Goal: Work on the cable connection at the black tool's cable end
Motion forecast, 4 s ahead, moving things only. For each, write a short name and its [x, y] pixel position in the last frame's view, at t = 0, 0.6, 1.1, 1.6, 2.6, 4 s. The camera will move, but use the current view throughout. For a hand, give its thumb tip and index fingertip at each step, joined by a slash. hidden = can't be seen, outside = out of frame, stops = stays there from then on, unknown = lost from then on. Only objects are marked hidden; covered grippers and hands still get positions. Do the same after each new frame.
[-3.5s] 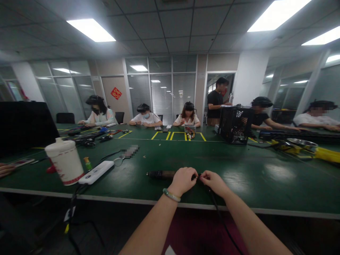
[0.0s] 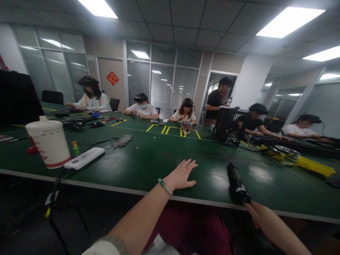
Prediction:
black corded electric screwdriver: [237, 183] [165, 168] [167, 167] stops
left hand: [197, 185]/[198, 165] [186, 183]/[186, 170] [189, 176]/[192, 170] [188, 172]/[190, 169] [189, 174]/[190, 171] [191, 175]/[192, 172]
right hand: [246, 207]/[244, 212] [199, 168]/[197, 170] [200, 177]/[202, 182] [193, 173]/[192, 173] [193, 176]/[192, 176] [194, 175]/[195, 178]

